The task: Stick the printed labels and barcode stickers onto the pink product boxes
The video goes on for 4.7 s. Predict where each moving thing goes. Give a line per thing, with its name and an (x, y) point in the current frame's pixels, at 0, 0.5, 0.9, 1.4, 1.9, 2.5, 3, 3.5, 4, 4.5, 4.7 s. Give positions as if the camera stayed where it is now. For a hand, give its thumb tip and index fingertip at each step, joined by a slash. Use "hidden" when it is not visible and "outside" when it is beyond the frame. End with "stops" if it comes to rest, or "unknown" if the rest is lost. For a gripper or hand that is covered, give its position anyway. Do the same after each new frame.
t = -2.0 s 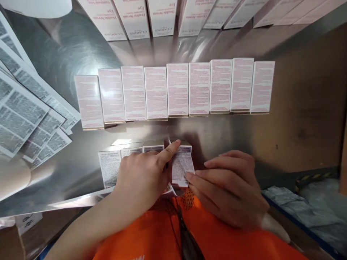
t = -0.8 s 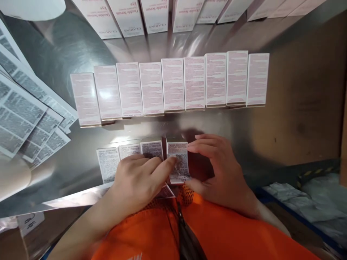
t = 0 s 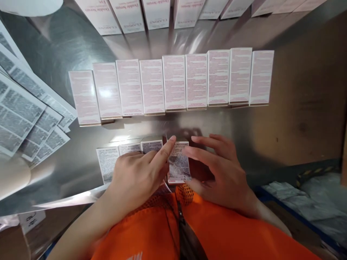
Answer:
pink product box: (178, 162) (177, 164) (177, 164) (178, 168) (178, 175) (179, 178) (179, 177) (178, 176) (178, 176) stops
silver printed label: (178, 161) (177, 164) (177, 164) (178, 168) (178, 175) (179, 177) (179, 175) (178, 175) (178, 174) stops
sheet of silver labels: (81, 197) (84, 199) (87, 202) (91, 205) (94, 210) (96, 215) (105, 213) (107, 210) (109, 209) (111, 209) (114, 207)
left hand: (162, 159)/(173, 138) (163, 162)/(172, 144) (163, 169)/(169, 156) (168, 186)/(170, 181) (173, 195)/(175, 191) (171, 191)/(171, 189) (172, 191)/(171, 192) (173, 191)/(171, 192) (174, 190)/(168, 192) (181, 201)/(176, 196) (175, 213)/(167, 207)
right hand: (189, 169)/(184, 150) (187, 171)/(179, 150) (184, 170)/(176, 149) (189, 170)/(178, 152) (189, 176)/(176, 163) (182, 206)/(176, 162) (182, 191)/(175, 174) (180, 187)/(172, 162) (182, 190)/(176, 176) (184, 189)/(177, 179) (186, 189)/(181, 187)

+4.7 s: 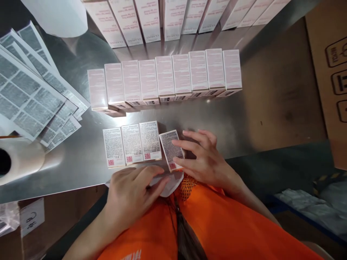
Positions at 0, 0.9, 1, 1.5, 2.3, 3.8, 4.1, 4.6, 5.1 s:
pink product box: (172, 150) (167, 149) (166, 144) (162, 140) (150, 144) hidden (78, 162) (104, 148) (124, 136)
pink product box: (150, 141) (150, 141) (150, 141) (151, 139) (147, 137) (140, 138) (121, 139) (122, 139) (127, 132)
pink product box: (132, 144) (132, 144) (132, 144) (132, 143) (126, 142) (113, 141) (113, 141) (114, 140) (116, 131)
pink product box: (113, 147) (113, 147) (116, 146) (114, 144) (108, 144) (102, 141) (101, 142) (100, 141) (101, 132)
silver printed label: (172, 149) (172, 144) (173, 138) (167, 135) (162, 135) hidden hidden hidden hidden
left hand: (168, 174)/(161, 173) (97, 155)/(92, 150) (103, 152)/(101, 145) (113, 148)/(110, 140) (113, 156)/(97, 138) (115, 154)/(97, 139) (116, 156)/(96, 141) (114, 154)/(96, 137) (113, 146)/(99, 131)
right hand: (179, 163)/(176, 163) (191, 161)/(180, 167) (185, 155)/(181, 147) (164, 162)/(168, 133) (160, 155)/(159, 117) (143, 154)/(129, 125) (139, 158)/(110, 108) (154, 154)/(124, 109) (142, 148)/(137, 115)

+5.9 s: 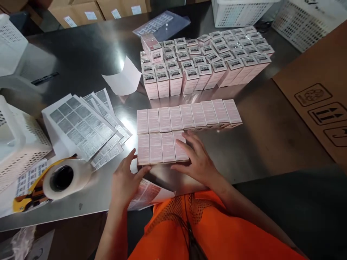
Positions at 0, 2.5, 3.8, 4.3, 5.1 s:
pink product box: (181, 146) (173, 146) stops
pink product box: (169, 147) (157, 153) stops
sheet of QR stickers: (30, 177) (67, 211) (130, 193) (132, 191) (138, 183)
blue QR sticker: hidden hidden (132, 175) (135, 175) (142, 170)
left hand: (145, 163)/(135, 150) outside (118, 172)/(113, 175) (122, 171)/(118, 176) (127, 169)/(123, 173)

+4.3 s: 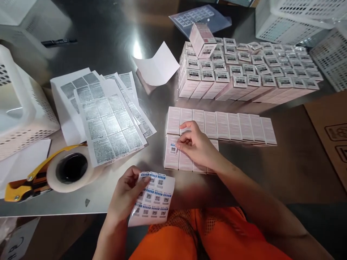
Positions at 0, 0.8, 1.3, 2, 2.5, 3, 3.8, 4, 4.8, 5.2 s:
sheet of QR stickers: (152, 198) (165, 193) (171, 195) (160, 195) (161, 196) (182, 196) (182, 201) (182, 201) (194, 207) (197, 212)
blue QR sticker: (160, 181) (173, 180) (181, 182) (187, 151) stops
blue QR sticker: hidden hidden hidden (157, 179) (158, 180) (182, 182) (200, 153) stops
blue QR sticker: hidden hidden hidden hidden hidden hidden (170, 180) (170, 179) (189, 181) (198, 172)
left hand: (149, 176)/(140, 179) (159, 177)/(151, 179) (163, 175)/(156, 178) (156, 178)/(147, 180) (156, 179)/(148, 181) (171, 181)/(165, 182) (175, 180)/(166, 183) (175, 179)/(167, 182) (185, 181)/(182, 184) (184, 178)/(179, 190)
right hand: (176, 144)/(179, 130) (178, 169)/(177, 164) (185, 179)/(185, 185) (188, 143)/(191, 150) (187, 143)/(190, 149) (187, 177)/(186, 172) (199, 146)/(201, 151) (200, 146)/(201, 151) (199, 184)/(195, 183) (210, 210)/(206, 213)

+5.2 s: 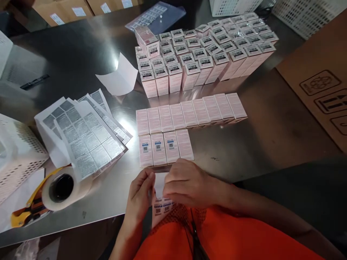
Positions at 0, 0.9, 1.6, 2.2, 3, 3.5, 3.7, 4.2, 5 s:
sheet of QR stickers: (162, 199) (168, 187) (166, 184) (138, 168) (128, 163) (130, 165) (132, 164) (134, 165) (136, 164)
blue QR sticker: (165, 163) (184, 143) stops
blue QR sticker: hidden hidden hidden (151, 159) (140, 118) stops
blue QR sticker: hidden hidden hidden hidden (129, 151) (132, 151) (135, 151) (129, 154) (152, 117)
left hand: (153, 171)/(153, 183) (150, 170)/(151, 182) (143, 168)/(147, 180) (133, 160)/(128, 151) (124, 151)/(122, 153) (126, 151)/(125, 152) (128, 151)/(127, 152) (130, 149)/(129, 150) (132, 149)/(130, 149)
right hand: (167, 193)/(167, 197) (183, 138)/(185, 142) (177, 163)/(182, 142) (152, 158)/(143, 149) (136, 112)/(145, 115) (139, 116)/(142, 118) (140, 116)/(138, 95) (135, 145)/(139, 146) (152, 112)/(157, 116)

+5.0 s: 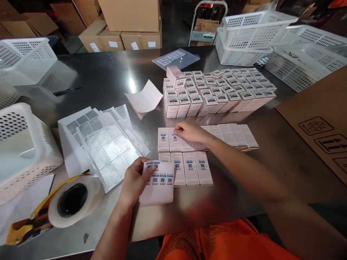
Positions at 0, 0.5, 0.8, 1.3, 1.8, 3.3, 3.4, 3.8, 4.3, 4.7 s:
sheet of QR stickers: (158, 182) (159, 182) (163, 184) (160, 188) (161, 191) (163, 207) (163, 207) (166, 196) (202, 184) (202, 202)
blue QR sticker: hidden hidden (160, 169) (187, 136) stops
blue QR sticker: hidden hidden hidden (172, 187) (174, 188) (197, 136) (197, 137) (197, 136) (200, 137) (200, 137)
blue QR sticker: hidden hidden hidden (163, 185) (165, 186) (177, 199) (177, 199) (180, 188) (218, 176) (222, 133)
left hand: (157, 166)/(152, 165) (156, 166)/(152, 166) (153, 163)/(154, 168) (153, 162)/(151, 168) (153, 162)/(153, 168) (159, 173)/(155, 182) (160, 172)/(156, 182) (163, 172)/(158, 178) (186, 175)/(176, 193) (191, 173)/(178, 195)
right hand: (173, 132)/(177, 136) (171, 141)/(170, 132) (161, 168)/(161, 171) (183, 130)/(191, 135) (185, 132)/(186, 126) (198, 133)/(201, 137) (197, 133)/(201, 137) (196, 136)/(201, 131) (215, 180)/(212, 173) (221, 131)/(220, 134)

